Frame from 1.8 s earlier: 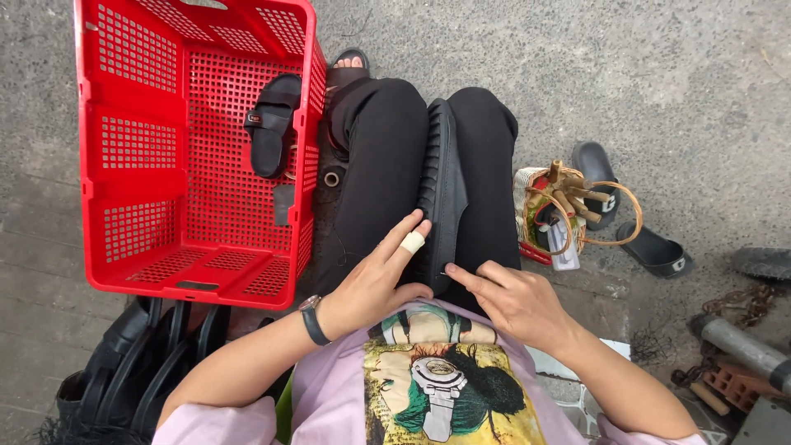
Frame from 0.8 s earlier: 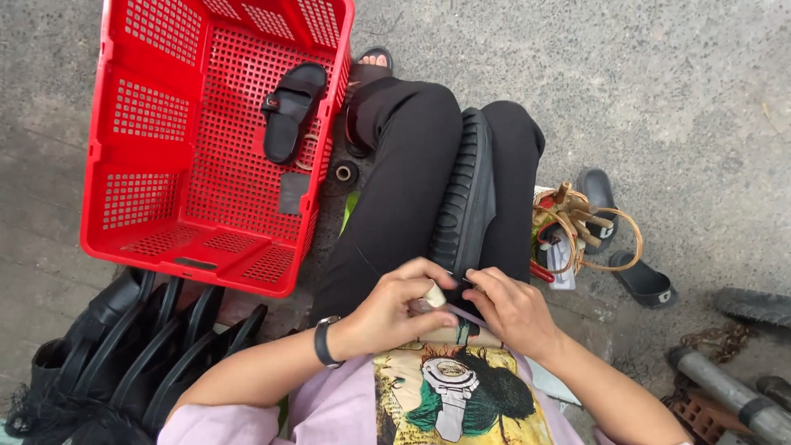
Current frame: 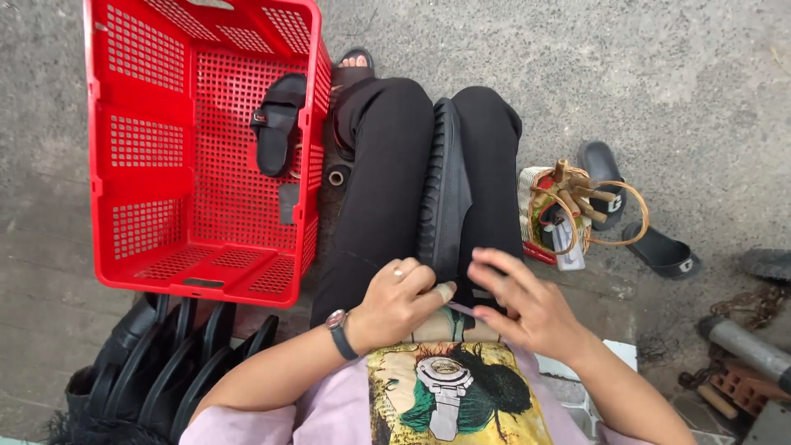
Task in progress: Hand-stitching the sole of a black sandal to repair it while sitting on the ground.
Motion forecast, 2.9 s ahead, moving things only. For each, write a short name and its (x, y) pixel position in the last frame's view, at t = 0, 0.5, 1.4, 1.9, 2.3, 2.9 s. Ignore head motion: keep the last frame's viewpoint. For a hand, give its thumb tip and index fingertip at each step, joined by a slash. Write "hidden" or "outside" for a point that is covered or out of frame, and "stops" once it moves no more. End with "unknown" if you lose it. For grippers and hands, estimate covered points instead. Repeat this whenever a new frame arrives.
black sandal with ridged sole: (445, 194) (444, 198) (439, 208) (451, 219) (442, 226) (442, 226)
wooden-handled stitching awl: (497, 305) (492, 297) (708, 326) (491, 332) (500, 344) (488, 308)
black stitching thread: (358, 257) (364, 255) hidden hidden (494, 271) hidden
left hand: (448, 290)/(449, 288) (449, 305)/(443, 307) (462, 233)/(490, 191) (468, 275)/(463, 216) (416, 319)/(414, 322) (403, 174)/(420, 205)
right hand: (479, 308)/(469, 274) (464, 304)/(458, 297) (780, 308)/(782, 263) (473, 339)/(470, 318) (484, 343)/(471, 330) (469, 310)/(454, 293)

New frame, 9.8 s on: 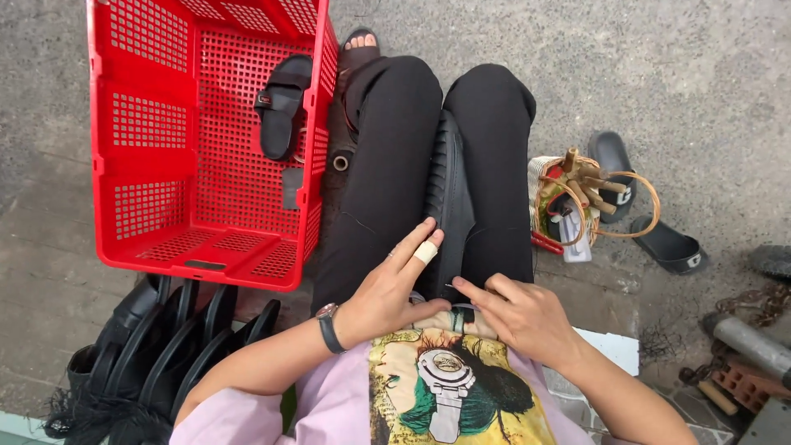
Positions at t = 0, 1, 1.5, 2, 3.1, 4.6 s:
wooden-handled stitching awl: (467, 292) (450, 280) hidden hidden (504, 316) (453, 279)
black stitching thread: (365, 227) (365, 227) (362, 247) (360, 266) hidden hidden
left hand: (446, 305)/(440, 233) (445, 306)/(442, 230) (421, 299)/(428, 296) (453, 304)/(454, 273) (434, 245)/(460, 264) (425, 293)/(410, 293)
right hand: (479, 303)/(457, 282) (457, 297)/(449, 278) (460, 297)/(453, 277) (523, 312)/(489, 285) (489, 316)/(483, 317) (455, 293)/(456, 272)

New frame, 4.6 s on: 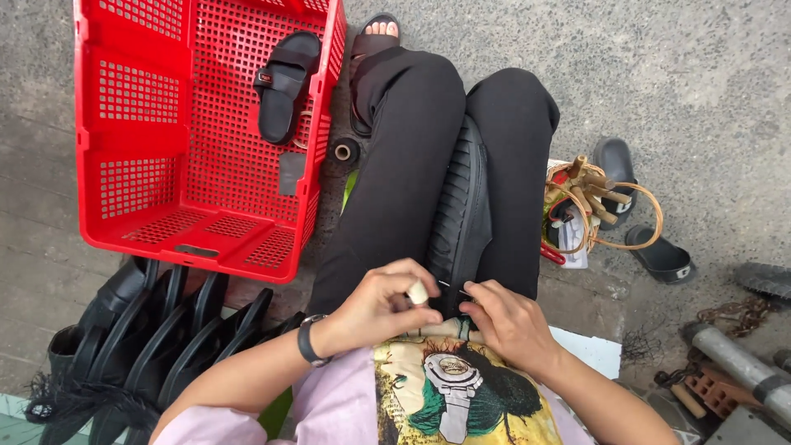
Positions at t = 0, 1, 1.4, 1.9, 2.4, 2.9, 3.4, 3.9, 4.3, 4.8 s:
wooden-handled stitching awl: (463, 293) (490, 312) (501, 320) (514, 323) (482, 295) (494, 296) (469, 287) (477, 288) (483, 289) (467, 286)
black stitching thread: hidden (510, 290) (513, 290) (377, 235) (374, 232) (370, 229) (434, 257) (501, 286) (368, 253) (366, 257)
left hand: (438, 311)/(422, 310) (451, 317)/(454, 308) (449, 289)/(461, 298) (469, 234)/(484, 264) (406, 176)/(406, 191) (450, 299)/(459, 228) (440, 296)/(447, 297) (465, 291)/(454, 257) (451, 303)/(462, 238) (445, 298)/(429, 266)
right hand: (464, 308)/(468, 286) (623, 288)/(621, 278) (487, 325)/(478, 297) (494, 311)/(484, 299) (489, 305)/(469, 277) (506, 300)/(468, 277) (472, 300)/(473, 278) (563, 308)/(541, 273) (504, 299)/(473, 278) (466, 300)/(472, 279)

